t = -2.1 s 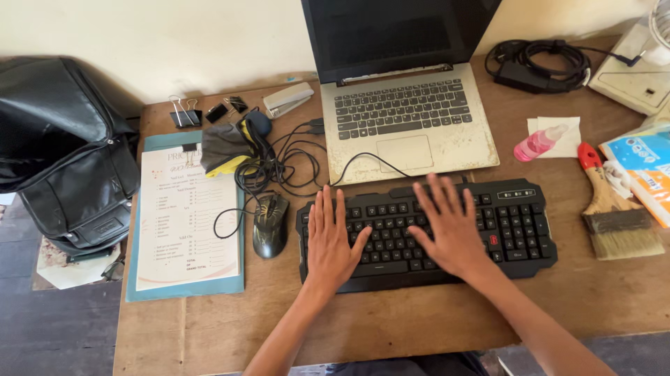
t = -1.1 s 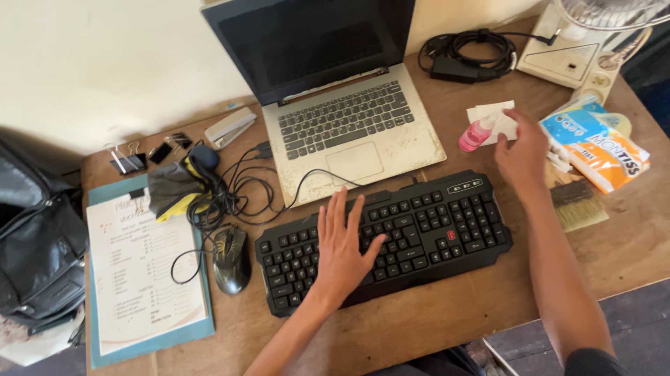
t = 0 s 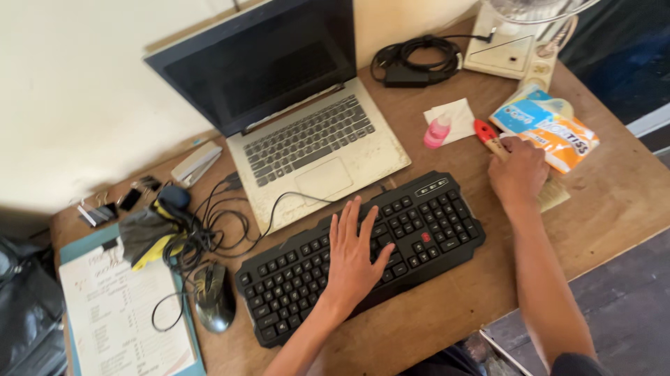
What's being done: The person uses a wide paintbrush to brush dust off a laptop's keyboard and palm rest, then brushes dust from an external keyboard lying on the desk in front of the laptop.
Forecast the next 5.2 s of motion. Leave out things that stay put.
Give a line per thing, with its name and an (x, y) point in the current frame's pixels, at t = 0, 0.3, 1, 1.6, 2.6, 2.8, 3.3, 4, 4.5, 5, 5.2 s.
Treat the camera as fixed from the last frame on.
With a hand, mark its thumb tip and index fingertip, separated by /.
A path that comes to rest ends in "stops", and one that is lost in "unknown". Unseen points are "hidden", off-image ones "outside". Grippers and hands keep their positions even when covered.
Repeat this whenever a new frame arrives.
wide wooden paintbrush with red handle tip: (513, 163) (506, 163) (339, 220) (181, 199) (251, 186) (255, 191) (256, 197) (247, 203) (235, 201) (331, 154) (366, 132)
left hand: (390, 246)/(373, 207) (409, 246)/(396, 206) (327, 204)/(345, 196) (152, 208)/(176, 187) (250, 185)/(249, 175) (245, 189)/(249, 180) (244, 189)/(249, 184) (237, 193)/(241, 189) (238, 193)/(241, 185) (310, 197)/(289, 179) (310, 198)/(287, 181)
right hand: (495, 157)/(503, 143) (492, 157)/(496, 145) (338, 224)/(327, 206) (305, 220)/(300, 203) (323, 176)/(325, 166) (337, 173)/(339, 155) (342, 172)/(345, 153) (342, 173)/(345, 153) (307, 209)/(309, 165) (337, 165)/(337, 146) (372, 136)/(374, 121)

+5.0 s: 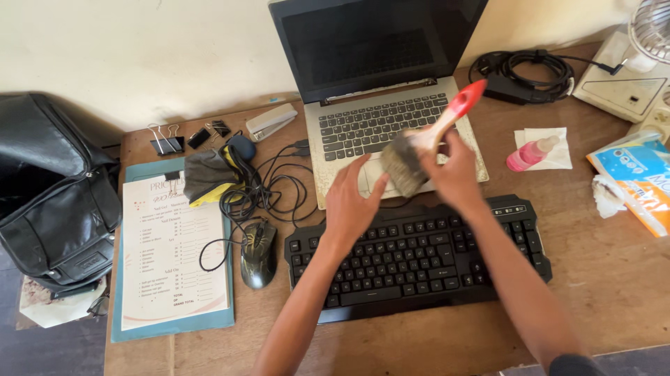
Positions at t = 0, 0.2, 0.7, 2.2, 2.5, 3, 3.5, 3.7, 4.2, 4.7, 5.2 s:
wide wooden paintbrush with red handle tip: (424, 141) (463, 128) (450, 128) (469, 131) (468, 131) (470, 130) (468, 129) (469, 128) (468, 128) (456, 129) (461, 126)
left hand: (386, 179)/(368, 156) (381, 181)/(360, 158) (377, 182)/(356, 159) (354, 173)/(322, 152) (350, 166)/(324, 151) (344, 161)/(323, 152) (337, 170)/(326, 155) (307, 175)/(309, 153) (303, 172)/(300, 169) (353, 177)/(331, 154) (354, 177)/(334, 153)
right hand: (419, 155)/(424, 135) (461, 135)/(468, 120) (447, 136)/(454, 119) (480, 121)/(472, 125) (479, 123)/(471, 125) (480, 121)/(470, 126) (480, 121)/(471, 122) (480, 120)/(471, 122) (479, 122)/(472, 126) (458, 123)/(464, 121) (465, 117)/(471, 114)

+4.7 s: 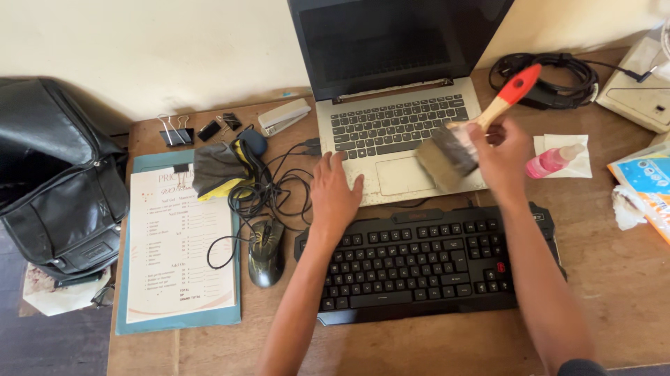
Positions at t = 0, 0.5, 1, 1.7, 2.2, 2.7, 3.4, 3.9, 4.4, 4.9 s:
wide wooden paintbrush with red handle tip: (468, 134) (473, 130) (468, 131) (460, 162) (479, 132) (497, 121) (516, 117) (473, 129) (472, 125) (514, 114)
right hand: (471, 127)/(476, 125) (478, 121)/(484, 119) (474, 125)/(480, 117) (461, 159)/(457, 150) (474, 140)/(474, 129) (496, 127)/(497, 114) (516, 113)/(521, 107) (482, 119)/(479, 117) (481, 116)/(478, 112) (517, 109)/(521, 101)

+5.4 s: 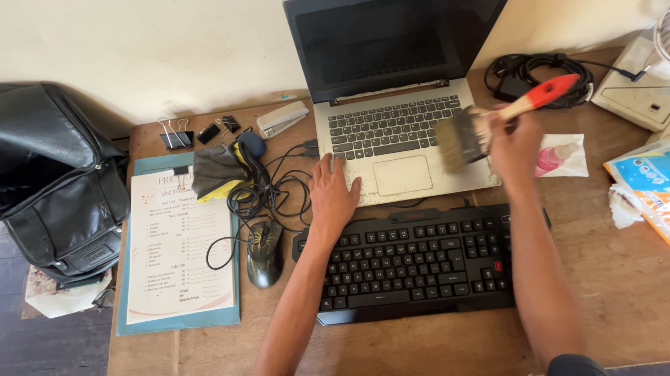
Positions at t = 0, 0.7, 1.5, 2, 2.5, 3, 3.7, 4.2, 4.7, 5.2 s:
wide wooden paintbrush with red handle tip: (488, 125) (431, 138) (447, 135) (504, 117) (500, 122) (408, 170) (335, 146) (337, 149) (327, 145) (328, 147)
left hand: (359, 181)/(341, 157) (359, 181)/(341, 158) (358, 182)/(341, 158) (359, 182)/(342, 158) (358, 182)/(341, 158) (399, 195)/(387, 159) (351, 159)/(337, 157) (352, 162)/(334, 150) (344, 156)/(321, 144) (342, 158)/(321, 147)
right hand: (494, 112)/(497, 108) (434, 137)/(434, 124) (459, 127)/(457, 122) (510, 110)/(513, 104) (507, 112)/(510, 106) (414, 161)/(404, 149) (434, 148)/(446, 125) (433, 154)/(445, 129) (408, 169)/(416, 138) (428, 156)/(456, 125)

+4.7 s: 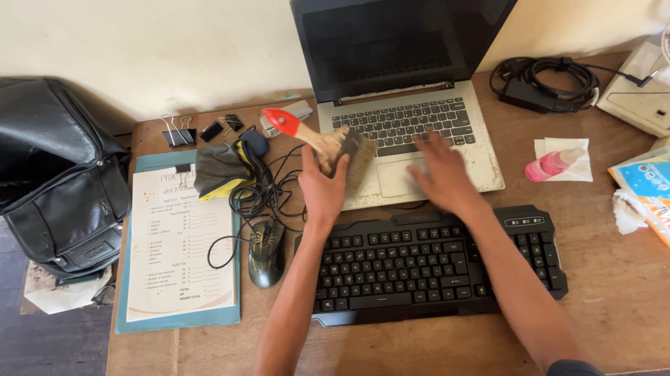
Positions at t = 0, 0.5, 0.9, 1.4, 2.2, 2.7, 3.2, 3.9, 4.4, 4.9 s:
wide wooden paintbrush with red handle tip: (328, 145) (329, 148) (352, 144) (295, 132) (344, 133) (308, 130) (309, 132) (327, 125) (318, 115) (400, 122)
left hand: (345, 157)/(322, 144) (343, 158)/(322, 147) (361, 146)/(342, 130) (308, 137)/(289, 114) (351, 133)/(334, 113) (319, 131)/(300, 111) (320, 134)/(303, 115) (336, 127)/(324, 110) (326, 126)/(318, 104) (402, 129)/(397, 121)
right hand: (409, 169)/(417, 138) (429, 156)/(458, 126) (431, 157)/(464, 126) stops

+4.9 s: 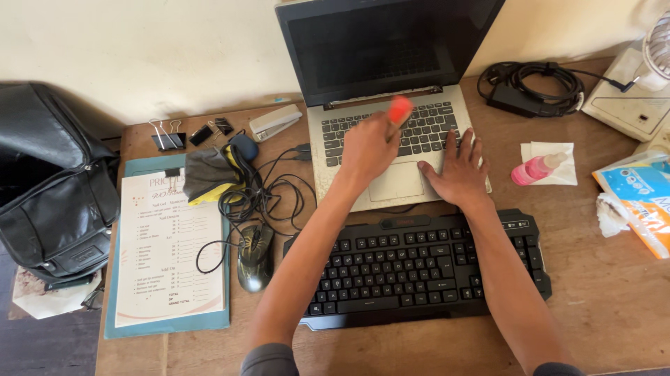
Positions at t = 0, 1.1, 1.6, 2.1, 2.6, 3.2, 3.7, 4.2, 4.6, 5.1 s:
wide wooden paintbrush with red handle tip: (392, 125) (337, 138) (328, 141) (291, 141) (291, 147) (296, 148) (316, 154) (373, 169) (422, 116) (476, 84)
left hand: (393, 132)/(389, 124) (345, 137)/(339, 127) (334, 142)/(327, 130) (301, 140)/(292, 123) (299, 149)/(289, 135) (302, 148)/(294, 134) (322, 152)/(314, 139) (359, 173)/(372, 158) (375, 158)/(367, 134) (376, 169)/(373, 154)

